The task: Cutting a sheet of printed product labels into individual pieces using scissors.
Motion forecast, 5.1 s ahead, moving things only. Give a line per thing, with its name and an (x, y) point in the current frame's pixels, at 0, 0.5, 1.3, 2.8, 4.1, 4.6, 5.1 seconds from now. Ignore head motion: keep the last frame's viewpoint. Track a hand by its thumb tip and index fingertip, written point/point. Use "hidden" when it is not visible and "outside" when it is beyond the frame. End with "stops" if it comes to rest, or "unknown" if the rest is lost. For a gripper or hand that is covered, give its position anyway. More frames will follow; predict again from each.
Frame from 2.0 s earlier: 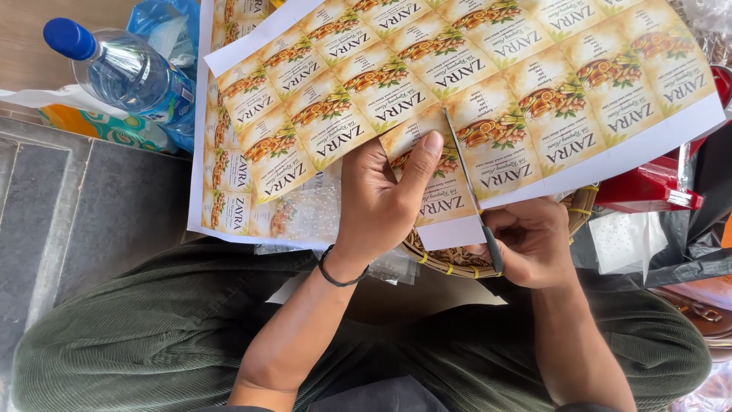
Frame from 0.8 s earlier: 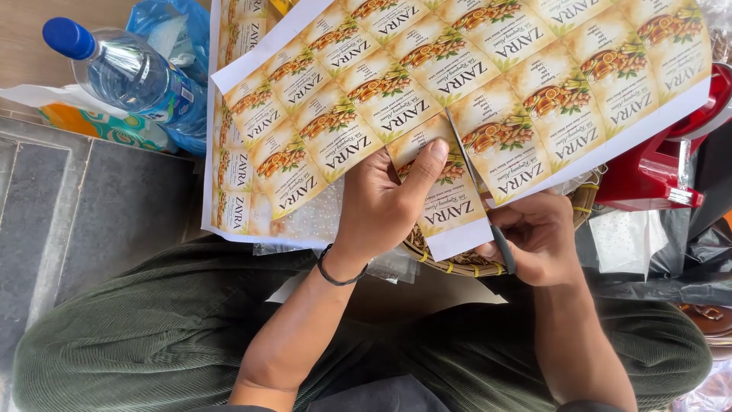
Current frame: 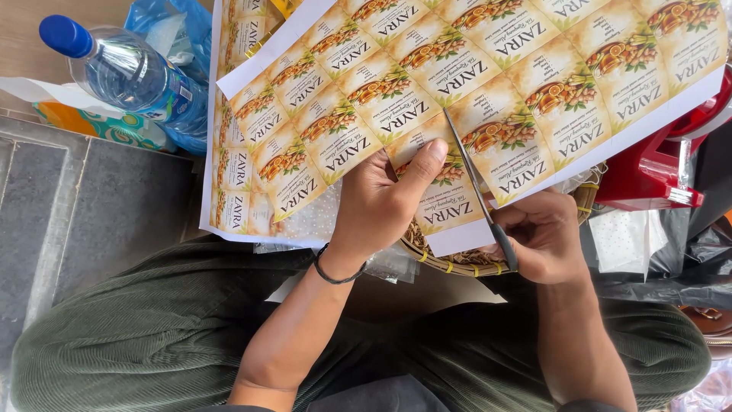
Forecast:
large sheet of printed labels: (460, 76) (448, 68) (433, 76) (459, 98) (443, 110) (422, 105) (417, 106)
black-handled scissors: (485, 206) (486, 201) (485, 202) (496, 226) (486, 221) (478, 211) (478, 211)
single label with white margin: (440, 188) (438, 185) (436, 184) (453, 207) (447, 220) (441, 214) (438, 216)
left hand: (436, 154)/(430, 168) (427, 157)/(432, 159) (424, 155)/(440, 150) (429, 178)/(443, 154) (443, 179)/(461, 160) (432, 184)/(445, 169) (429, 169)/(443, 143)
right hand: (473, 236)/(487, 237) (481, 235)/(491, 231) (487, 241)/(474, 200) (503, 271)/(483, 219) (492, 264)/(481, 240) (489, 254)/(478, 231) (488, 254)/(473, 230)

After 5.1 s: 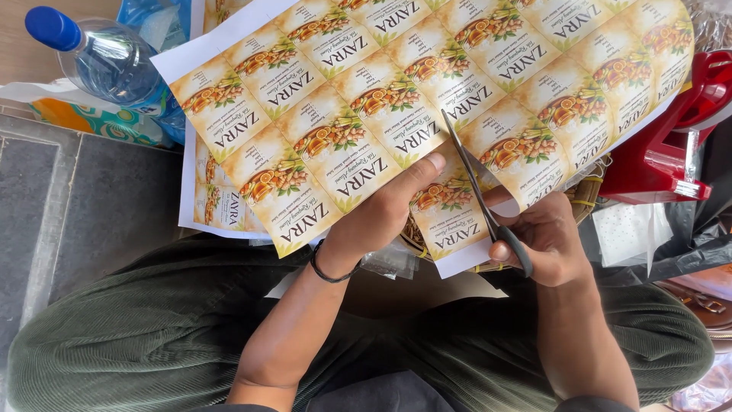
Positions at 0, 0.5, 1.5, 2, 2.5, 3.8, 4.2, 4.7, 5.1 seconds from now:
large sheet of printed labels: (432, 96) (436, 99) (460, 101) (462, 99) (450, 101) (448, 91) (446, 91) (443, 95) (440, 97)
left hand: (442, 161)/(454, 137) (436, 177)/(451, 164) (444, 180)/(459, 165) (450, 158)/(462, 129) (441, 167)/(445, 127) (426, 190)/(442, 179) (441, 171)/(444, 138) (431, 173)/(451, 152) (437, 161)/(438, 123)
right hand: (495, 252)/(479, 227) (495, 255)/(477, 229) (500, 261)/(479, 233) (519, 260)/(482, 229) (510, 261)/(480, 219) (482, 255)/(470, 213) (478, 258)/(468, 214) (478, 257)/(473, 216) (497, 266)/(480, 214)

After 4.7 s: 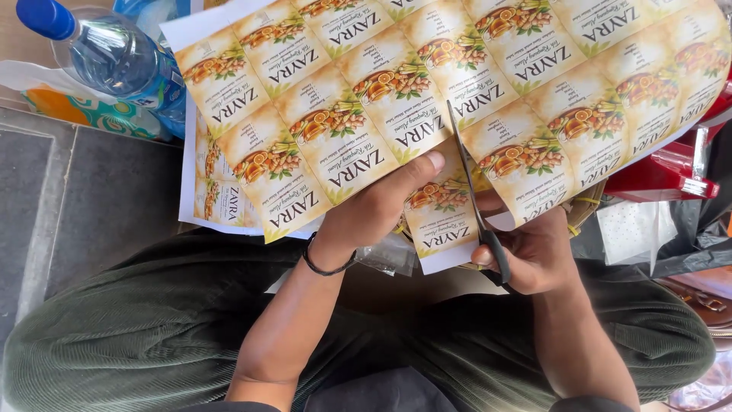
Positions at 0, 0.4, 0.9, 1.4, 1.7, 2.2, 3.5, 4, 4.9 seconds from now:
large sheet of printed labels: (444, 89) (441, 92) (443, 88) (432, 64) (435, 58) (453, 72) (454, 66) (466, 122) (446, 145)
black-handled scissors: (478, 208) (480, 214) (486, 216) (585, 262) (596, 206) (649, 200) (661, 169) (653, 161) (609, 231)
single label with white margin: (441, 208) (443, 210) (431, 186) (439, 149) (488, 165) (519, 179) (543, 176) (544, 193) (584, 137)
left hand: (430, 170)/(451, 149) (436, 159)/(439, 119) (433, 157)/(430, 101) (423, 129)/(427, 82) (468, 150)/(477, 98) (488, 183)/(488, 94) (337, 141)/(374, 131) (353, 128)/(353, 58) (346, 116)/(335, 38)
right hand: (478, 257)/(473, 215) (496, 266)/(480, 213) (485, 263)/(475, 218) (584, 337)/(554, 268) (534, 256)/(574, 196) (572, 217)/(609, 192) (594, 199)/(630, 176) (597, 205)/(637, 172) (653, 303)/(572, 265)

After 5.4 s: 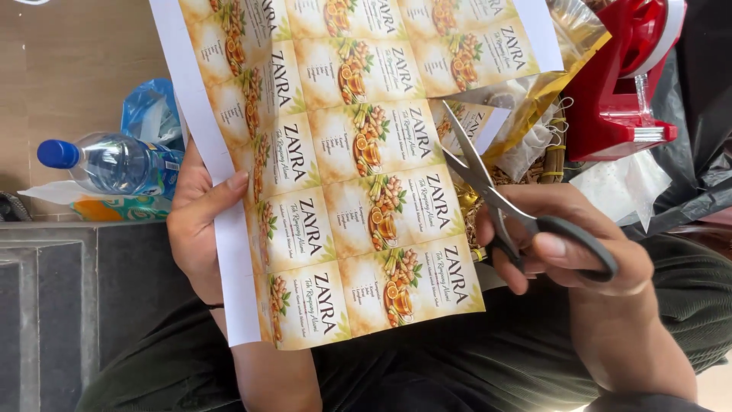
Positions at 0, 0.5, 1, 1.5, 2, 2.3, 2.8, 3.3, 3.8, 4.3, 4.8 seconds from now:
large sheet of printed labels: (349, 160) (348, 161) (349, 161) (348, 159) (343, 157) (343, 159) (337, 149) (185, 148) (7, 218) (4, 271) outside
black-handled scissors: (492, 197) (457, 163) (449, 153) (450, 154) (448, 156) (446, 153) (451, 159) (449, 156) (406, 165) (272, 186) (231, 174)
single label with white margin: (475, 126) (478, 122) (485, 131) (489, 128) (491, 125) (491, 127) (430, 171) stops
left hand: (242, 173)/(224, 105) (242, 174)/(219, 105) (241, 176)/(219, 102) (239, 173)/(218, 100) (238, 169)/(216, 97) (239, 173)/(218, 99) (226, 165)/(202, 86) (115, 196)/(62, 115) outside outside outside
right hand: (544, 249)/(481, 241) (467, 203)/(440, 200) (457, 196)/(440, 202) (457, 192)/(441, 197) (458, 196)/(441, 206) (460, 197)/(438, 201) (473, 205)/(439, 202) (438, 193)/(450, 149) (395, 211)/(412, 173) (275, 239)/(286, 192) (240, 220)/(245, 180)

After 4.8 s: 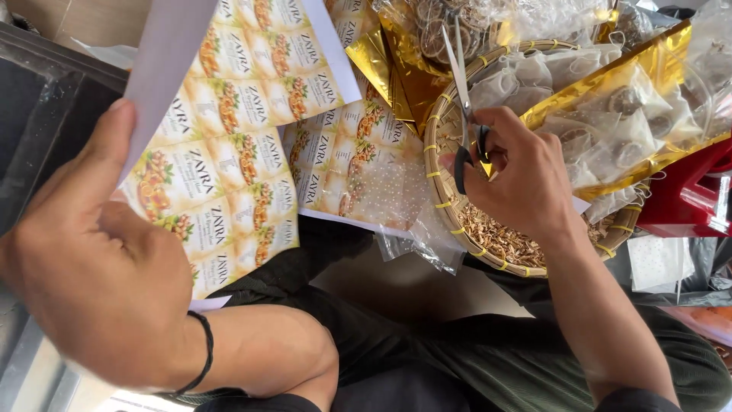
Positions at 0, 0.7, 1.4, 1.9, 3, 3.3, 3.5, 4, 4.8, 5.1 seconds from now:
large sheet of printed labels: (223, 132) (251, 128) (316, 118) (340, 111) (321, 114) stops
black-handled scissors: (467, 117) (502, 129) (506, 122) (567, 140) (631, 181) (674, 175) (693, 175) (687, 157) (574, 194) (578, 193)
single label with white margin: (504, 193) (504, 193) (504, 193) (504, 193) (504, 193) (516, 174) (512, 176) (490, 164) (463, 121) (451, 112)
left hand: (90, 225)/(110, 108) (108, 215)/(142, 102) (233, 115)/(264, 69) (304, 90)/(320, 62) (533, 208)/(556, 161) (579, 193)/(577, 165) (604, 191)/(576, 190) (567, 180)/(545, 197) (526, 136)/(515, 122) (523, 129)/(508, 112)
right hand: (450, 160)/(469, 127) (477, 169)/(503, 137) (479, 164)/(507, 133) (536, 173)/(559, 151) (628, 219)/(638, 184) (633, 201)/(668, 186) (630, 203)/(672, 188) (617, 188)/(653, 169) (572, 239)/(542, 210) (578, 234)/(545, 210)

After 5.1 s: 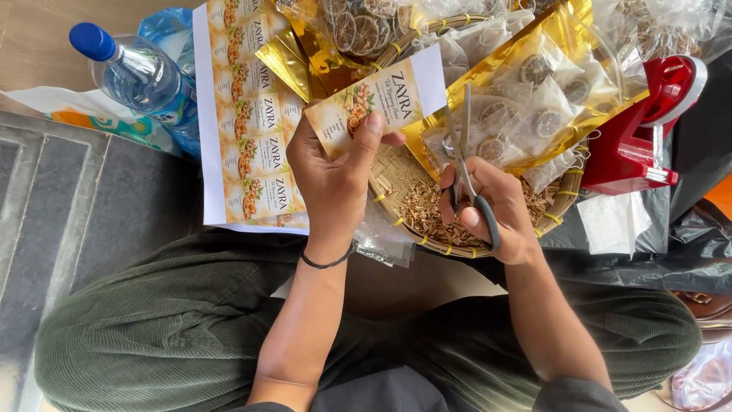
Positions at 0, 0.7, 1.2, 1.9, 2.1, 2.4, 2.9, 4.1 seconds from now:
single label with white margin: (375, 103) (408, 121) stops
left hand: (379, 116)/(366, 100) (416, 132)/(412, 139) stops

